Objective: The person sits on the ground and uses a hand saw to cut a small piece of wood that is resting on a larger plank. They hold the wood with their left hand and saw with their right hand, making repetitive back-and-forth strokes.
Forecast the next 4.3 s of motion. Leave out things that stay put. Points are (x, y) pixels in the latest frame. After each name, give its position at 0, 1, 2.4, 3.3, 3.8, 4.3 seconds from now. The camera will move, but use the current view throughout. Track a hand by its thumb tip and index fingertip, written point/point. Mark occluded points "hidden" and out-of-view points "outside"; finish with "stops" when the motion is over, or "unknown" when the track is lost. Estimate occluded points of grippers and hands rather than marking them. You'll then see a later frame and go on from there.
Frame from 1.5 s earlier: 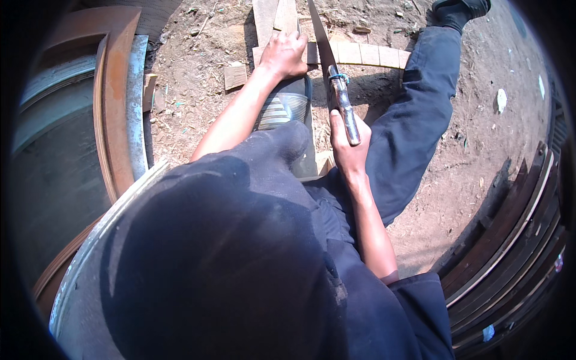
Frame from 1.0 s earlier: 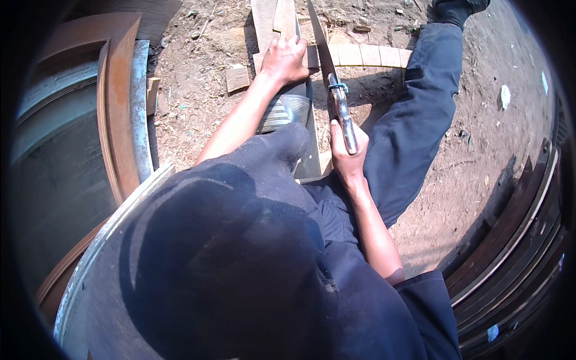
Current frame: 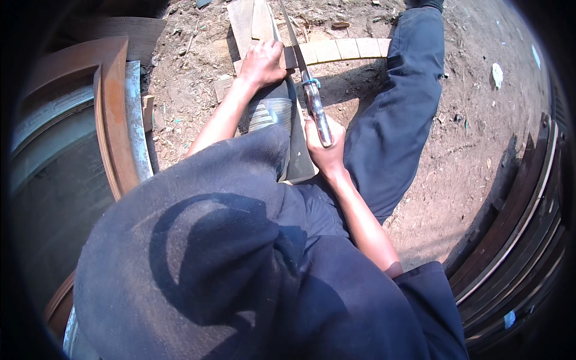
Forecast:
hand saw: (309, 81) (305, 64) (311, 83) (321, 53) (299, 47) (306, 52)
curved light wood piece with pencil marks: (331, 50) (329, 48) (333, 48) (353, 49) (353, 42) (342, 45)
left hand: (279, 66)/(276, 49) (280, 63)/(276, 47) (280, 63)/(278, 46) (293, 64)/(291, 43) (283, 61)/(280, 42) (282, 71)/(272, 45)
right hand: (309, 122)/(309, 125) (306, 105)/(307, 112) (312, 122)/(313, 129) (328, 90)/(328, 102) (306, 83)/(310, 95) (311, 88)/(311, 102)

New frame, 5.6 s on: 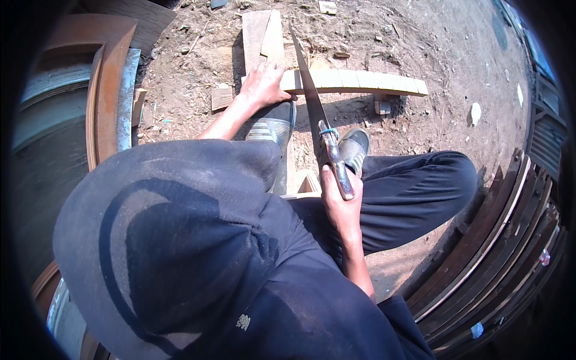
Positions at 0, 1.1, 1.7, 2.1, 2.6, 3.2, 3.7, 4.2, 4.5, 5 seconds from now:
hand saw: (325, 128) (319, 108) (323, 142) (327, 137) (321, 102) (322, 138) (321, 112) (315, 96) (317, 107) (317, 95)
right hand: (325, 169)/(325, 183) (315, 150)/(319, 163) (322, 181)/(322, 187) (325, 177)/(324, 184) (320, 142)/(319, 154) (320, 180)/(320, 186) (319, 155)/(319, 167) (316, 137)/(316, 148) (316, 146)/(319, 158) (317, 136)/(319, 149)

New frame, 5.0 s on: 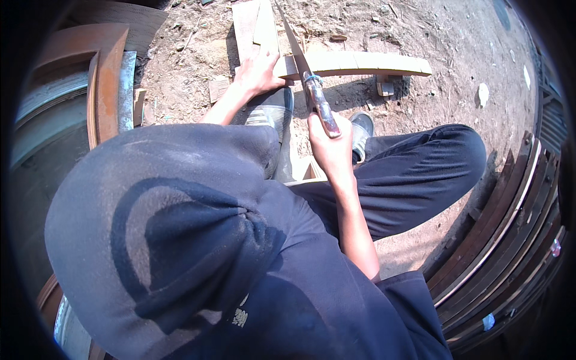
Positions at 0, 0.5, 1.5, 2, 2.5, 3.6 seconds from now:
hand saw: (309, 77) (311, 104) (305, 77) (302, 56) (299, 61) (315, 57)
right hand: (312, 119)/(316, 132) (313, 148)/(315, 160) (308, 118)/(311, 131) (303, 93)/(308, 108) (305, 105)/(309, 119) (321, 88)/(318, 94)

